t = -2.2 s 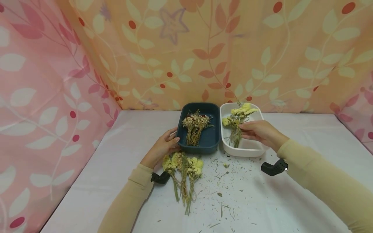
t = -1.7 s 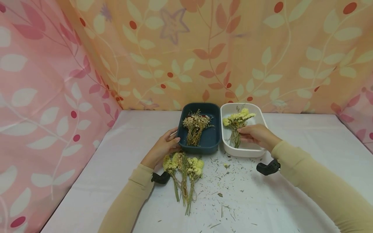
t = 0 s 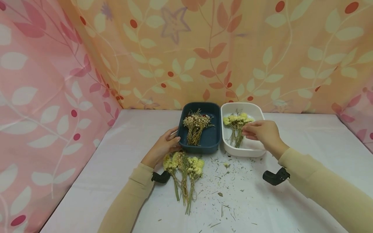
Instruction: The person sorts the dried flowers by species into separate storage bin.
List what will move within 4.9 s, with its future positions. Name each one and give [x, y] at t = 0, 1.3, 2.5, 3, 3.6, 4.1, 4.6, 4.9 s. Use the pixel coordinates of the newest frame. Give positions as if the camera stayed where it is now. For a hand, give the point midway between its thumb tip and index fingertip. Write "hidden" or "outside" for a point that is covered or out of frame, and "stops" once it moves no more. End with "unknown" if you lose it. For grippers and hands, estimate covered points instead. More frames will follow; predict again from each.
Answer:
yellow dried flower bunch: [194, 177] [194, 177] [192, 177] [192, 176] [194, 176] [203, 179] [219, 166] [227, 156]
right hand: [244, 127] [207, 177] [192, 185] [191, 184] [191, 184] [201, 189] [215, 178] [223, 164]

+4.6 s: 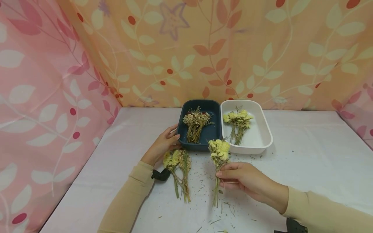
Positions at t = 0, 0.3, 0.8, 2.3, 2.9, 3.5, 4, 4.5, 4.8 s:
yellow dried flower bunch: [219, 164] [227, 154] [236, 134] [238, 119] [237, 122] stops
right hand: [215, 175] [223, 162] [233, 143] [235, 122] [233, 128] [232, 128] [238, 130] [221, 149] [210, 165]

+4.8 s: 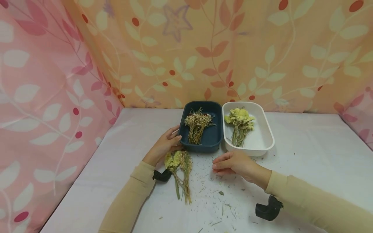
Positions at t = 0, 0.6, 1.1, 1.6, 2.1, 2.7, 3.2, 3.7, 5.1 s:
pinkish-beige dried flower bunch: [186, 174] [186, 174] [186, 174] [186, 174] [184, 175] [181, 174] [185, 175] [192, 182] [203, 141]
right hand: [211, 166] [194, 176] [189, 179] [184, 181] [180, 182] [178, 179] [182, 179] [191, 186] [203, 149]

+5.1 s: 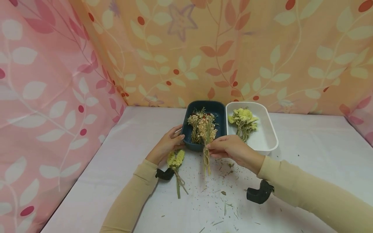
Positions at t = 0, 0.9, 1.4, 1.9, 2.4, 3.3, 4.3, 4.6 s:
pinkish-beige dried flower bunch: [206, 140] [205, 120] [202, 124] [203, 126] [207, 131] stops
right hand: [207, 148] [205, 121] [199, 125] [200, 129] [202, 136] [187, 174] [178, 184] [179, 184]

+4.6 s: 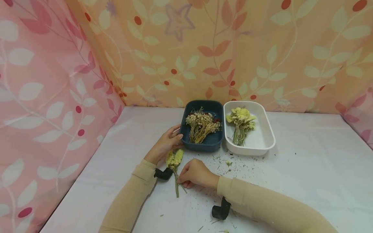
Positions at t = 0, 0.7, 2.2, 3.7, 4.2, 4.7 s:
yellow dried flower bunch: [175, 170] [177, 169] [208, 178] [250, 132] [251, 126] [248, 126]
right hand: [178, 183] [180, 183] [213, 191] [253, 145] [252, 133] [248, 130]

